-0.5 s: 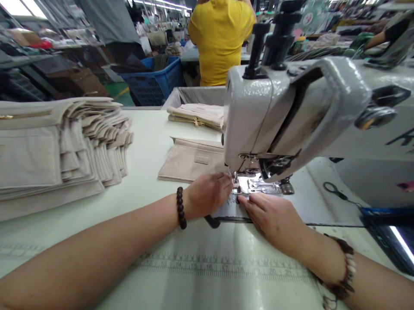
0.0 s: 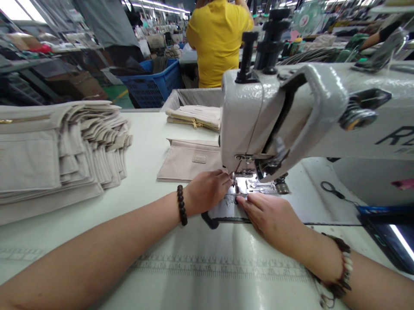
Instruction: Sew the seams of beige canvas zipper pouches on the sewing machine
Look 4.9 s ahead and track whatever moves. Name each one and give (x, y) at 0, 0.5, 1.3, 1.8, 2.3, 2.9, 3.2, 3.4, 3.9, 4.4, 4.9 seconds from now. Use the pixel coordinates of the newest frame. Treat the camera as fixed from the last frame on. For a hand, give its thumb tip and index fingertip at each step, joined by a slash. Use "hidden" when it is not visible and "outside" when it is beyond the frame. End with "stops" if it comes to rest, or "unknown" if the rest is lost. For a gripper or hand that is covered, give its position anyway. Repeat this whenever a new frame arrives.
beige canvas zipper pouch: (197, 162) (191, 172) (199, 237) (210, 260) (211, 248) (211, 247) (212, 244) (212, 245) (212, 253) (211, 245) (210, 209)
left hand: (228, 185)/(229, 184) (219, 188)/(224, 185) (210, 302)/(228, 255) outside outside outside outside outside outside outside (238, 283)/(238, 273)
right hand: (245, 205)/(240, 204) (245, 207)/(241, 206) (254, 214)/(249, 212) outside outside outside outside outside outside outside (261, 291)/(245, 282)

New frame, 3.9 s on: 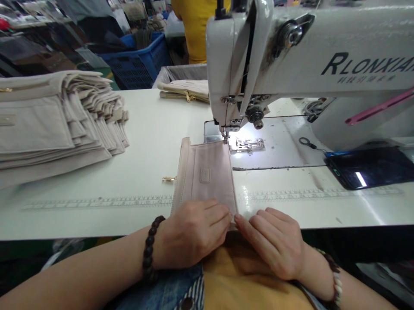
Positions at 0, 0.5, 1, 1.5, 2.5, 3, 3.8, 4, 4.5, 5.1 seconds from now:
beige canvas zipper pouch: (206, 182) (205, 178) (204, 160) (204, 140) (202, 121) (201, 122) (187, 158) (187, 154) (191, 155) (192, 151)
left hand: (233, 228)/(230, 226) (230, 229)/(228, 228) (226, 199)/(227, 199) (223, 168)/(223, 171) (220, 144)/(222, 143) (212, 144)/(216, 144) (226, 166)/(222, 163) (213, 178)/(219, 165) (222, 170)/(229, 169) (223, 163)/(226, 165)
right hand: (249, 234)/(237, 223) (245, 234)/(242, 242) (243, 204)/(232, 204) (232, 176)/(228, 173) (226, 161)/(226, 159) (227, 162)/(228, 160) (228, 163)/(229, 161) (230, 168)/(234, 165) (238, 172)/(233, 175) (236, 162)/(236, 170)

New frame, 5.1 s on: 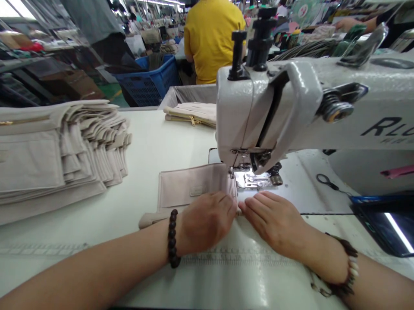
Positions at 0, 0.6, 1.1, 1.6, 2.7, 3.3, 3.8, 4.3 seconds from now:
beige canvas zipper pouch: (196, 191) (195, 175) (195, 172) (195, 166) (194, 166) (193, 163) (158, 72) (182, 83)
beige canvas zipper pouch: (19, 152) (19, 152) (19, 152) (19, 152) (19, 152) (19, 152) (19, 152) (0, 161)
metal swing-away seam guide: (255, 182) (256, 181) (261, 188) hidden hidden hidden hidden hidden
left hand: (231, 210)/(234, 209) (232, 185)/(232, 185) (227, 201)/(233, 191) (226, 190)/(232, 184) (226, 191)/(230, 186) (225, 186)/(230, 179) (173, 90)/(190, 86) (3, 145)/(9, 122)
right hand: (248, 213)/(246, 218) (244, 186)/(246, 181) (245, 203)/(243, 194) (241, 199)/(236, 184) (240, 199)/(236, 191) (242, 195)/(237, 187) (253, 187)/(248, 191) (252, 198)/(249, 197)

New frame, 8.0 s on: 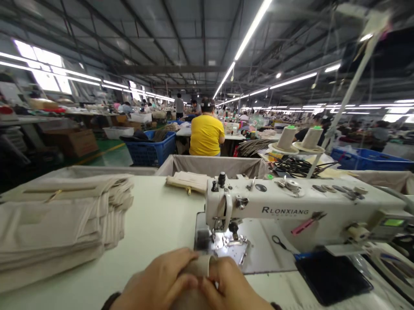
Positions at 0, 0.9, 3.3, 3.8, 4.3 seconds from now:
beige canvas zipper pouch: (193, 284) outside outside outside outside
left hand: (190, 285)/(197, 270) (198, 277)/(194, 286) (208, 274)/(202, 279) (209, 274)/(204, 280) (209, 262)/(201, 272)
right hand: (204, 291)/(207, 307) (207, 297)/outside unknown

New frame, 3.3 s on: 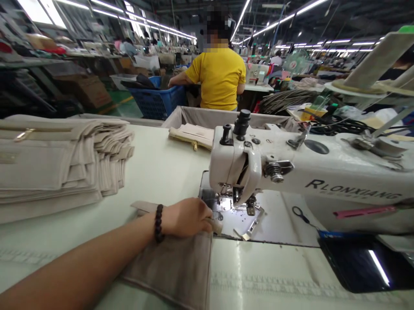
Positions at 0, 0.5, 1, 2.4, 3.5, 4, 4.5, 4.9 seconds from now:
beige canvas zipper pouch: (171, 254) (173, 256) (172, 260) (174, 256) (191, 214) (190, 214) (187, 213) (187, 212)
left hand: (210, 227)/(204, 228) (212, 226)/(205, 229) (212, 219)/(202, 224) (214, 217)/(206, 224) (214, 189)/(220, 186) unknown

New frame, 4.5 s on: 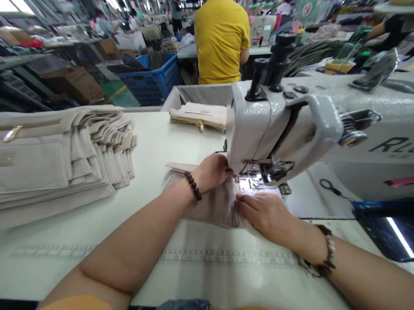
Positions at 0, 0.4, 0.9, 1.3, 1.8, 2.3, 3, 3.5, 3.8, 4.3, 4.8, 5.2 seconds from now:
beige canvas zipper pouch: (204, 196) (204, 196) (201, 191) (201, 189) (202, 188) (204, 188) (203, 189) (203, 189) (203, 185) (203, 184) stops
metal swing-away seam guide: hidden hidden hidden hidden (267, 202) (262, 187) stops
right hand: (242, 208)/(238, 209) (242, 209)/(236, 209) (242, 203)/(235, 201) (243, 199)/(237, 200) (265, 203)/(269, 197) (247, 227)/(241, 215) (247, 232)/(248, 223) (247, 232)/(248, 223) (246, 225)/(252, 220) (249, 223)/(251, 218) (249, 228)/(254, 225) (249, 230)/(243, 218)

